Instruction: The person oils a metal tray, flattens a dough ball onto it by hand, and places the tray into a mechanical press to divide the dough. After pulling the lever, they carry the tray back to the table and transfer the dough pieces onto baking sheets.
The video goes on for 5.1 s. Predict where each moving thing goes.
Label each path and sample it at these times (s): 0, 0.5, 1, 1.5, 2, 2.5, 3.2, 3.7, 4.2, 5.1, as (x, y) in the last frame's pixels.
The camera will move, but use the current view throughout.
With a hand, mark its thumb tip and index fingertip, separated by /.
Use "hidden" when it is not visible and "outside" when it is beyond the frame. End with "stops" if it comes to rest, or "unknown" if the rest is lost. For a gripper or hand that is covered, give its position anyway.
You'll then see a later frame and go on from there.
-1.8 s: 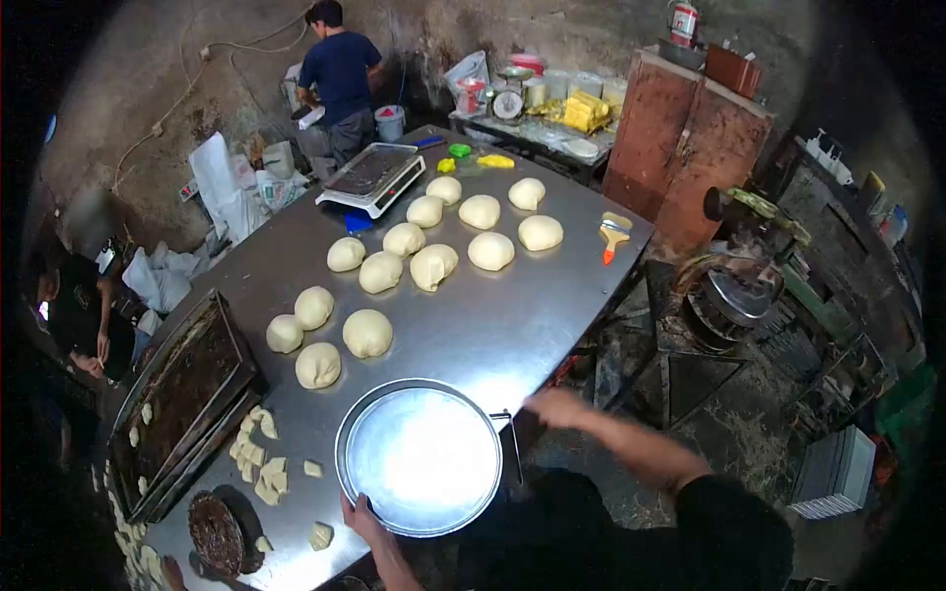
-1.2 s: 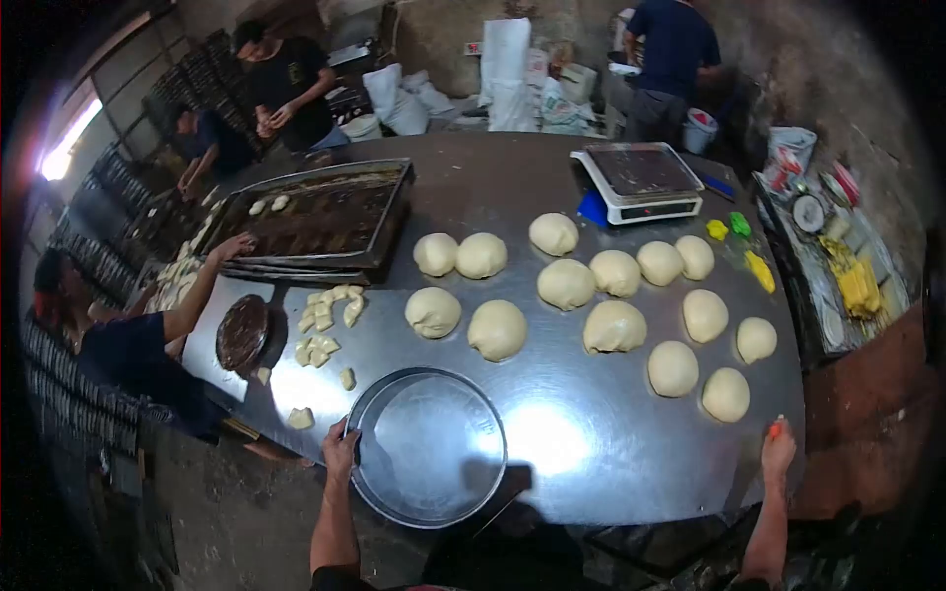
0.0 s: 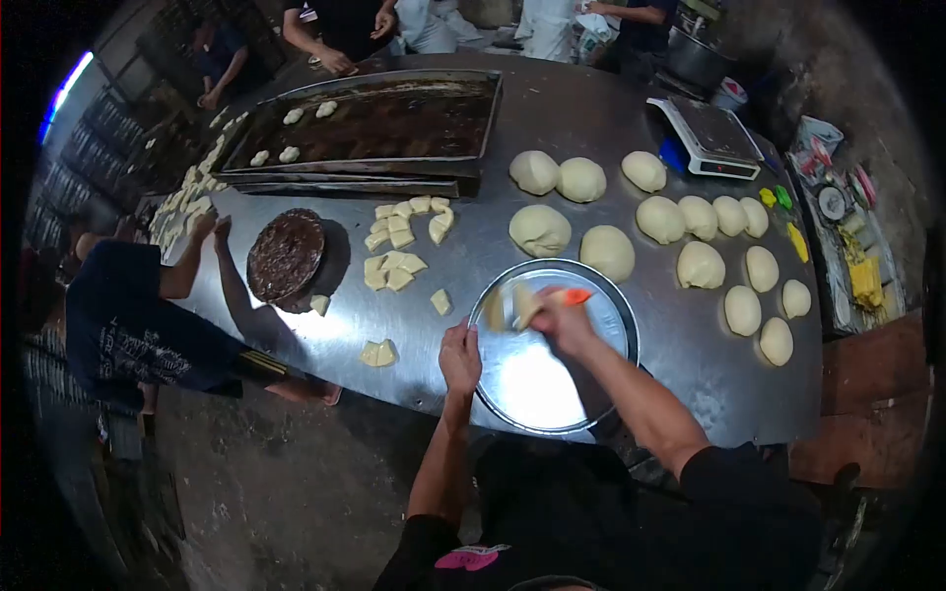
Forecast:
round metal tray with handle: (553, 346) (534, 339) stops
pastry brush with orange-tipped handle: (529, 304) (504, 328) (746, 261) (763, 290) stops
large dough ball: (606, 251) (606, 251) (610, 257) (697, 306) (698, 389) (697, 397) (709, 376) (704, 381) (709, 374) (712, 374)
left hand: (471, 329)/(465, 319) (450, 328)/(443, 318) (616, 234)/(608, 218) (704, 303)/(687, 289) (714, 365)/(706, 358) (715, 404)/(737, 378) (708, 397)/(711, 365) (710, 448)/(721, 415) (702, 442)/(713, 417) (697, 373)/(704, 336)
right hand: (542, 297)/(542, 296) (507, 352)/(502, 337) (748, 273)/(746, 266) (713, 320)/(684, 316) (716, 372)/(706, 375) (677, 394)/(685, 363) (715, 401)/(725, 375) (712, 363)/(717, 337) (659, 336)/(681, 312) (727, 366)/(734, 340)

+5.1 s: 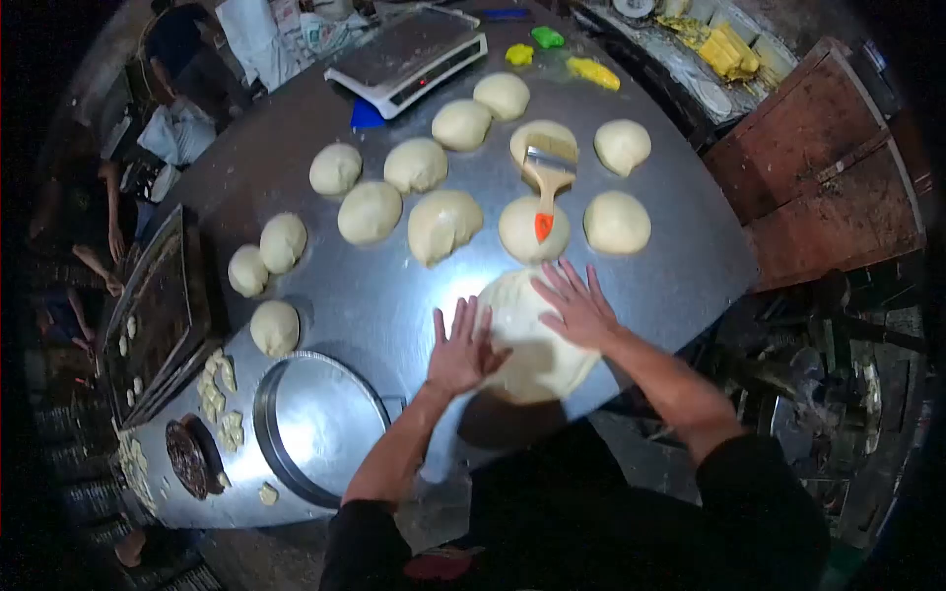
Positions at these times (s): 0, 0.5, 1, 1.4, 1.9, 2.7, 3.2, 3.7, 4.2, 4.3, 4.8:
round metal tray with handle: (324, 430) (324, 430) (324, 430) (324, 430) (324, 430) (384, 452) (412, 441) (416, 437) (404, 424) (402, 426) (390, 431)
large dough ball: (534, 335) (529, 347) (537, 356) (469, 388) (291, 457) (375, 450) (402, 444) (413, 439) (399, 428) (397, 427) (378, 431)
left hand: (505, 355)/(487, 307) (537, 446)/(545, 403) (510, 306)/(499, 294) (430, 379)/(442, 363) (248, 439)/(270, 427) (362, 458)/(344, 427) (380, 452)/(367, 418) (414, 431)/(409, 394) (388, 418)/(381, 383) (333, 386)/(321, 354) (313, 412)/(314, 394)
right hand: (545, 316)/(537, 279) (566, 408)/(555, 376) (580, 342)/(574, 326) (510, 385)/(505, 366) (297, 424)/(306, 410) (379, 429)/(380, 394) (390, 409)/(404, 379) (412, 423)/(432, 395) (404, 411)/(419, 373) (377, 395)/(391, 357) (324, 455)/(314, 424)

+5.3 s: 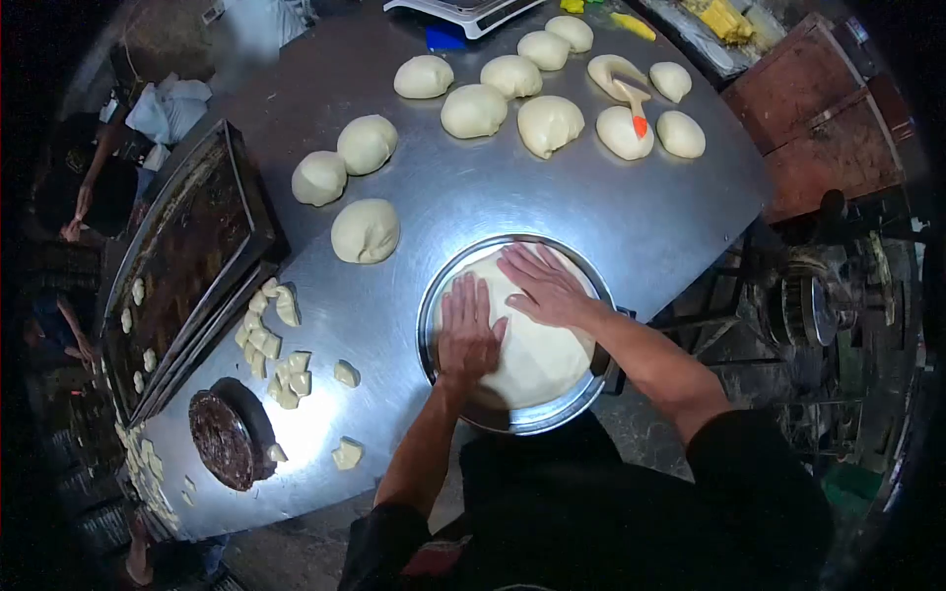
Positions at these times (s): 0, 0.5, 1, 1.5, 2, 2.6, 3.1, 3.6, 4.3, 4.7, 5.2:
round metal tray with handle: (516, 334) (529, 341) (559, 349) (565, 355) (583, 319) (558, 317) (551, 330) (537, 325) (514, 337) (519, 325) (514, 342)
large dough ball: (517, 328) (528, 340) (559, 345) (568, 352) (585, 319) (557, 318) (550, 330) (538, 323) (514, 336) (518, 324) (513, 343)
left hand: (506, 320)/(481, 283) (498, 315)/(484, 281) (553, 315)/(555, 271) (578, 322)/(574, 276) (494, 288)/(486, 280) (478, 278)/(478, 257) (448, 314)/(434, 292) (453, 291)/(451, 270) (500, 319)/(491, 285) (423, 307)/(418, 291) (438, 322)/(422, 299)
right hand: (513, 299)/(504, 262) (516, 290)/(528, 255) (567, 316)/(581, 277) (588, 326)/(605, 291) (517, 309)/(520, 270) (499, 320)/(496, 276) (531, 289)/(530, 253) (467, 371)/(452, 335) (516, 312)/(515, 274) (445, 323)/(448, 280) (489, 303)/(488, 261)

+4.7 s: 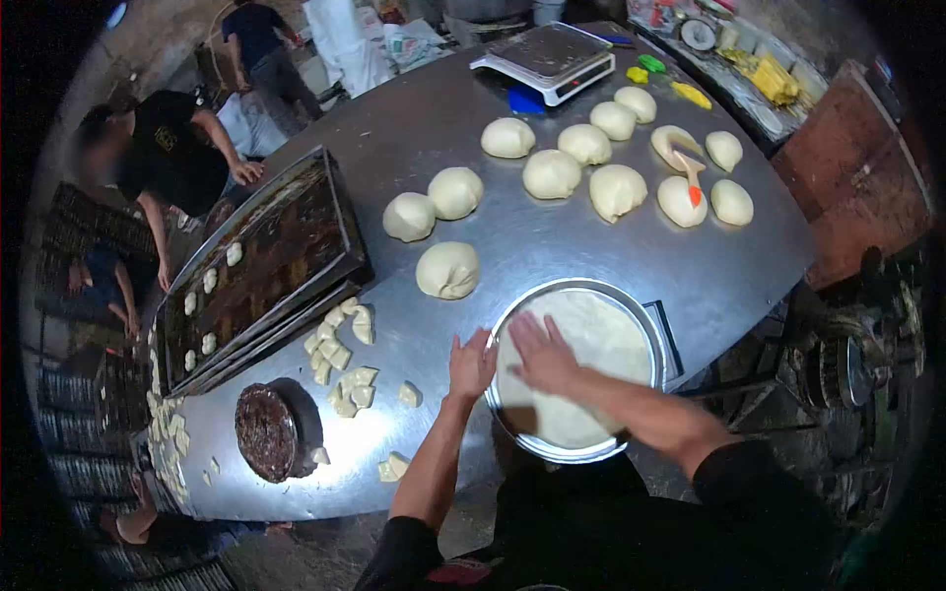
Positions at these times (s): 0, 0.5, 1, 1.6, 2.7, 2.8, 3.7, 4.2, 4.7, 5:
round metal tray with handle: (575, 369) (569, 384) (559, 386) (569, 398) (559, 383) (559, 383) (566, 360) (567, 372) (572, 389) (578, 395)
large dough ball: (575, 368) (569, 384) (560, 385) (569, 398) (558, 383) (557, 382) (565, 361) (567, 372) (572, 389) (578, 395)
left hand: (493, 343)/(490, 329) (505, 358)/(493, 335) (552, 358)/(552, 322) (535, 397)/(528, 376) (489, 379)/(476, 354) (549, 364)/(538, 330) (483, 345)/(477, 325) (555, 344)/(551, 310) (561, 361)/(556, 329) (572, 357)/(574, 324)
right hand: (511, 359)/(518, 322) (552, 346)/(555, 310) (558, 360)/(569, 318) (563, 360)/(561, 323) (539, 344)/(541, 314) (553, 344)/(550, 315) (491, 371)/(492, 337) (568, 338)/(579, 303) (573, 360)/(584, 321) (587, 364)/(607, 327)

